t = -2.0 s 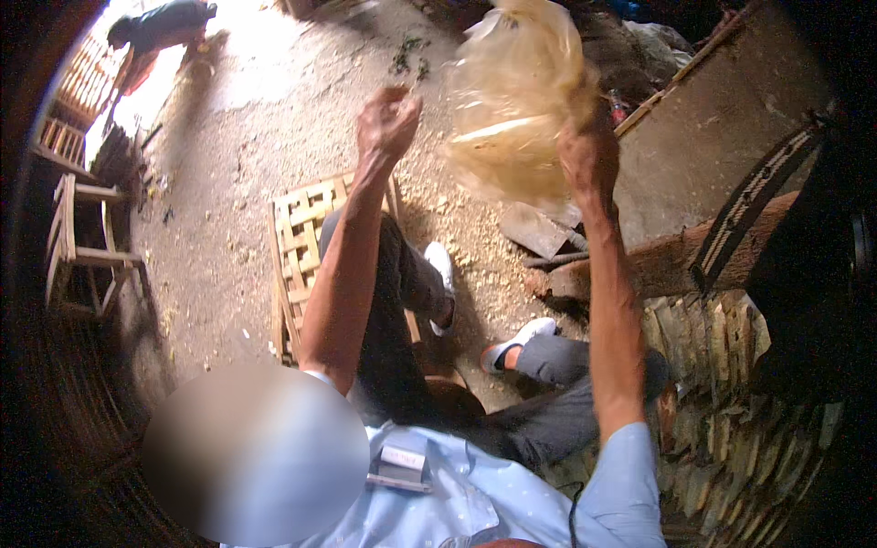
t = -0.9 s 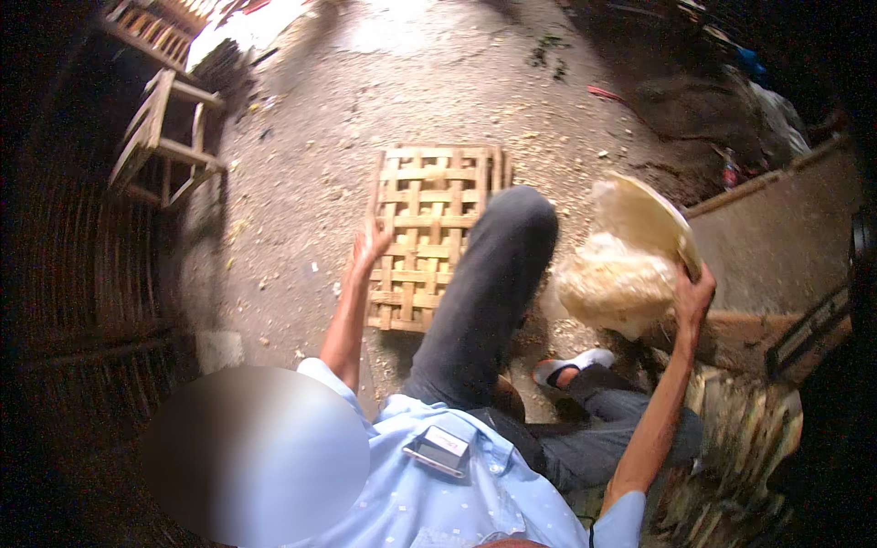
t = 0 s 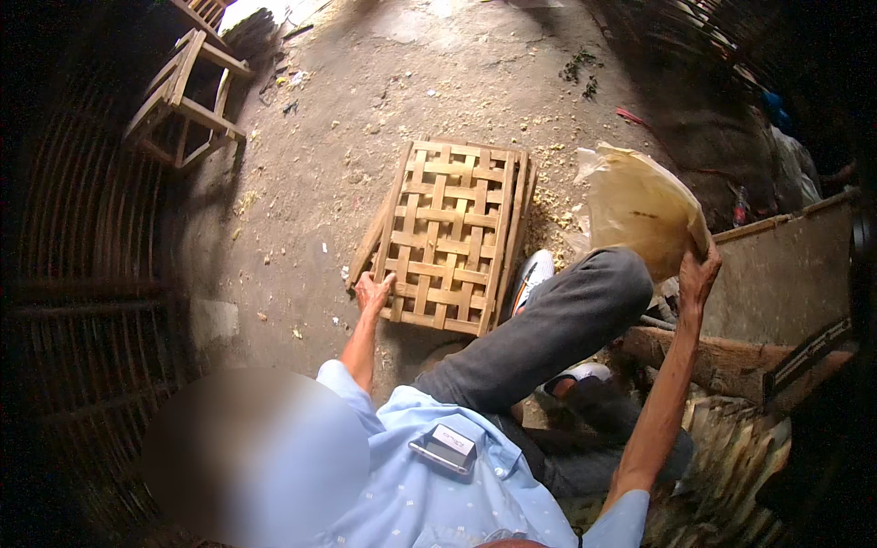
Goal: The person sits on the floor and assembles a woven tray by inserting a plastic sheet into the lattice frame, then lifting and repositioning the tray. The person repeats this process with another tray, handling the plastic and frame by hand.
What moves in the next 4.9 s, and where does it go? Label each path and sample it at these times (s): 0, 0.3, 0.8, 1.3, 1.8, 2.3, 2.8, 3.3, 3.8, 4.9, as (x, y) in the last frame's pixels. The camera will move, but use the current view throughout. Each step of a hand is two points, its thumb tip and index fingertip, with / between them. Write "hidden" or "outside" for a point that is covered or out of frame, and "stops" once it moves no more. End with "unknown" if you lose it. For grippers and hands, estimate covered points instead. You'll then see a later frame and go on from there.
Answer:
crumpled translucent yellowish plastic sheet: (640, 212) (633, 177) (440, 174) (457, 186) stops
woven bamboo lattice tray: (445, 236) (444, 207) (258, 126) (502, 12) (765, 175) (725, 226) (698, 210) (688, 176) (686, 162) (697, 196)
left hand: (393, 275)/(374, 276) (359, 249)/(349, 255) (236, 212)/(241, 224) (424, 115)/(443, 136) (520, 79)/(505, 58) (564, 73)/(567, 75) (663, 130)/(645, 122) (590, 106)/(551, 109) (546, 86)/(561, 95) (547, 62)/(540, 61)
right hand: (687, 230)/(693, 222) (686, 185)/(700, 168) (470, 273)/(462, 207) (594, 141)/(603, 119) (753, 231)/(753, 228) (713, 276)/(716, 272) (721, 304)/(720, 293) (733, 300)/(730, 295) (738, 285)/(732, 267) (706, 273)/(711, 263)

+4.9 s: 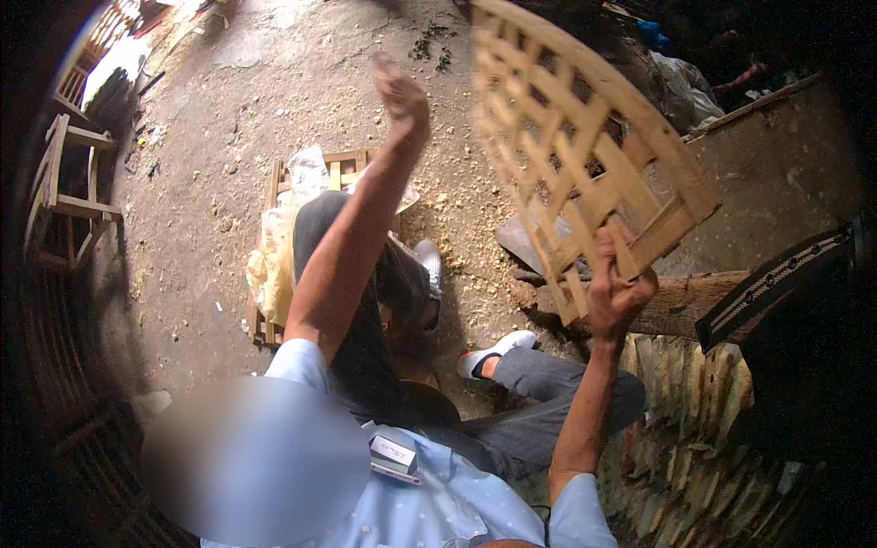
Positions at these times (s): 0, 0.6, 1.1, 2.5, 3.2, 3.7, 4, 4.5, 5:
woven bamboo lattice tray: (575, 151) (621, 167) (569, 130) (587, 107) (545, 194) (484, 96) (523, 101) (575, 116) (586, 126)
left hand: (374, 55)/(373, 55) (355, 54)/(346, 55) (409, 76)/(415, 82) (506, 145)/(509, 144) (510, 161)/(515, 105) (391, 51)/(393, 64) (364, 62)/(392, 72) (466, 120)/(469, 111) (437, 81)/(441, 105)
right hand: (599, 238)/(604, 224) (614, 248)/(621, 235) (645, 216)/(636, 206) (656, 211)/(645, 203) (584, 245)/(585, 225) (592, 233)/(620, 214) (604, 231)/(623, 215) (657, 236)/(653, 222) (630, 245)/(628, 228)

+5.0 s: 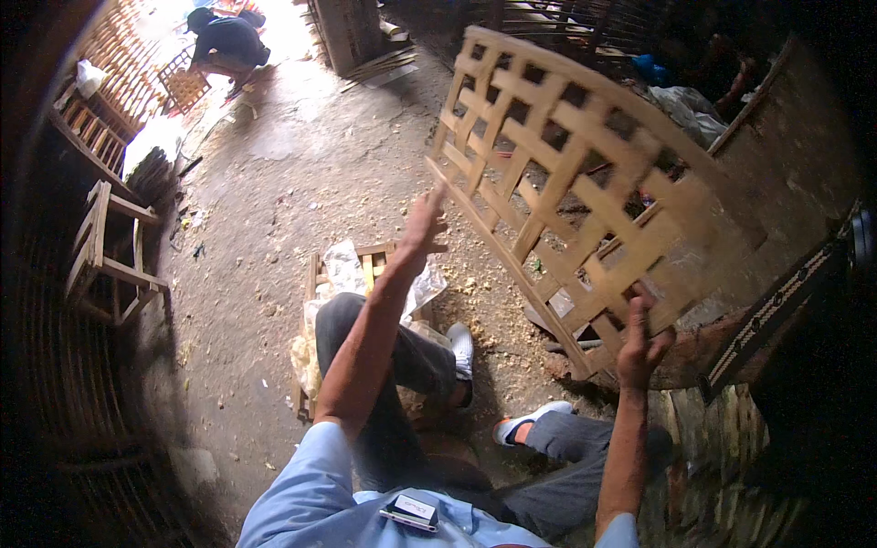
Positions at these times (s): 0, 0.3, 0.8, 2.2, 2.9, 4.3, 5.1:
woven bamboo lattice tray: (575, 199) (501, 247) (506, 192) (567, 269) (553, 262) (552, 267) (517, 254)
left hand: (434, 182)/(446, 199) (417, 195)/(444, 196) (397, 203)/(425, 169) (526, 356)/(521, 344) (497, 319)/(494, 315) (517, 357)/(506, 318) (421, 273)/(423, 267)
right hand: (633, 307)/(631, 289) (561, 336)/(545, 310) (627, 304)/(622, 282) (616, 317)/(616, 291) (619, 320)/(621, 291) (616, 323)/(622, 296) (626, 334)/(619, 305)

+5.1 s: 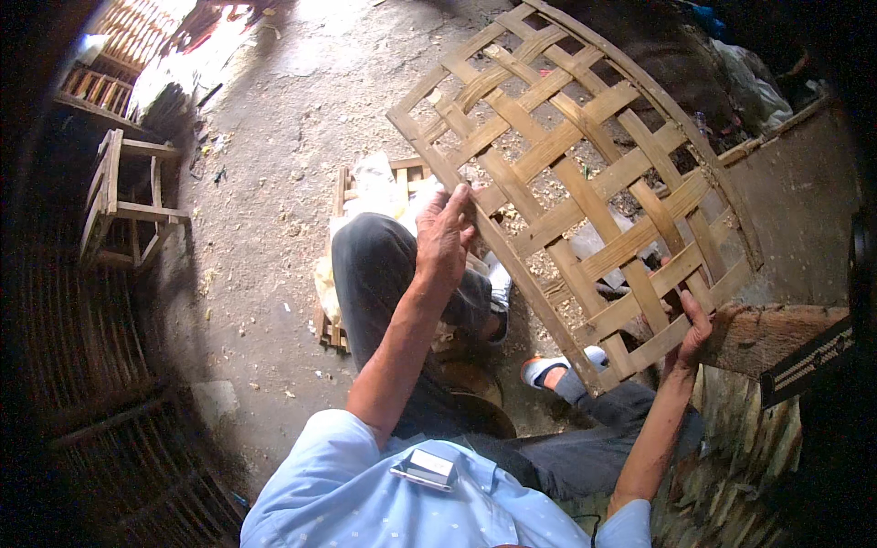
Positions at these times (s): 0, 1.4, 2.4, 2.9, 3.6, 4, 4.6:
woven bamboo lattice tray: (578, 178) (576, 197) (616, 249) (512, 80) (633, 157) stops
left hand: (464, 189)/(466, 182) (408, 175)/(413, 169) (552, 196)/(551, 176) (382, 93)/(399, 107) (525, 187)/(528, 180) (505, 169)/(506, 172) (492, 168)/(495, 170)
right hand: (685, 293)/(678, 258) (692, 311)/(688, 280) (689, 304)/(702, 272) (647, 283)/(678, 257) (704, 296)/(703, 296) (704, 304)/(700, 293) (700, 307)/(699, 294)

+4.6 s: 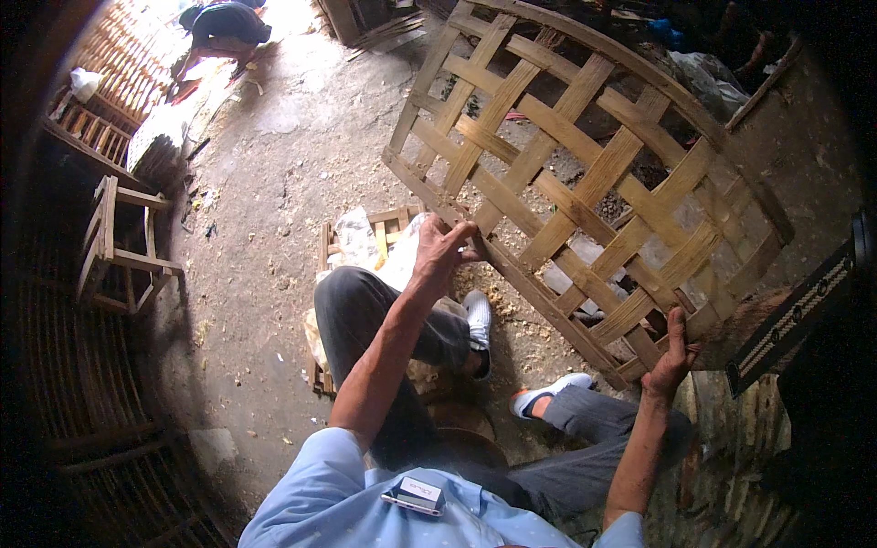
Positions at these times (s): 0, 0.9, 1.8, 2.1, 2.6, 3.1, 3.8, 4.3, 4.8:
left hand: (459, 215)/(462, 217) (408, 187)/(421, 185) (400, 190)/(402, 186) (446, 212)/(435, 186) (436, 196)/(442, 205) (426, 192)/(429, 195) (434, 206)/(441, 207) (448, 209)/(452, 198) (443, 198)/(455, 206)
right hand: (671, 318)/(671, 306) (664, 345)/(669, 306) (682, 325)/(679, 302) (686, 323)/(681, 302) (683, 315)/(682, 300) (671, 317)/(671, 301) stops

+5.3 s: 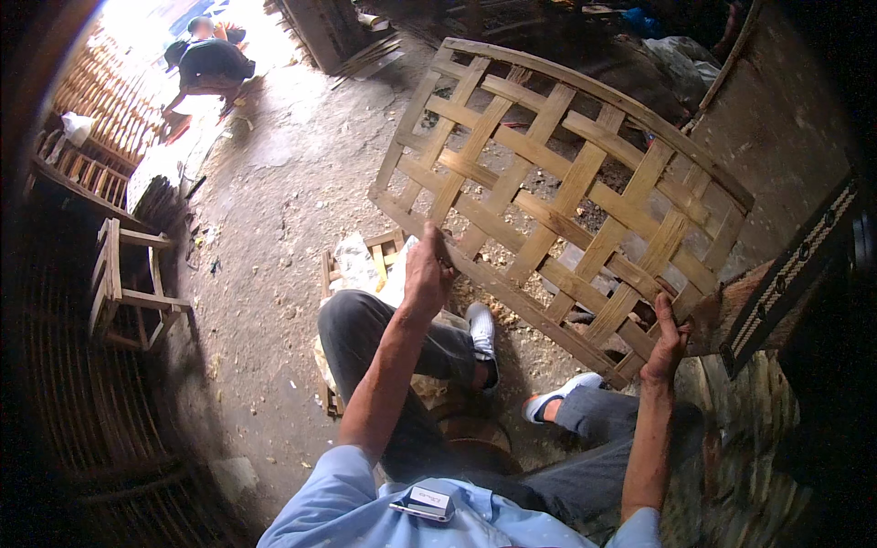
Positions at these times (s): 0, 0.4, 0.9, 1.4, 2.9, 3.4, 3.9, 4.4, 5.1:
woven bamboo lattice tray: (562, 199) (561, 199) (567, 205) (565, 210) (558, 210) (554, 201) (548, 200) (537, 201) (538, 209)
left hand: (436, 229)/(444, 232) (469, 239)/(465, 234) (507, 271)/(495, 253) (503, 261)/(502, 257) (473, 251)/(474, 248) (437, 238)/(437, 236) (434, 234)/(438, 240) (421, 220)/(430, 217) (412, 213)/(426, 219)
right hand: (660, 301)/(662, 287) (658, 300)/(657, 289) (646, 295)/(642, 284) (646, 294)/(644, 284) (644, 289)/(637, 283) (645, 294)/(647, 286) (647, 293)/(650, 289) (658, 334)/(656, 278) (660, 315)/(666, 272)

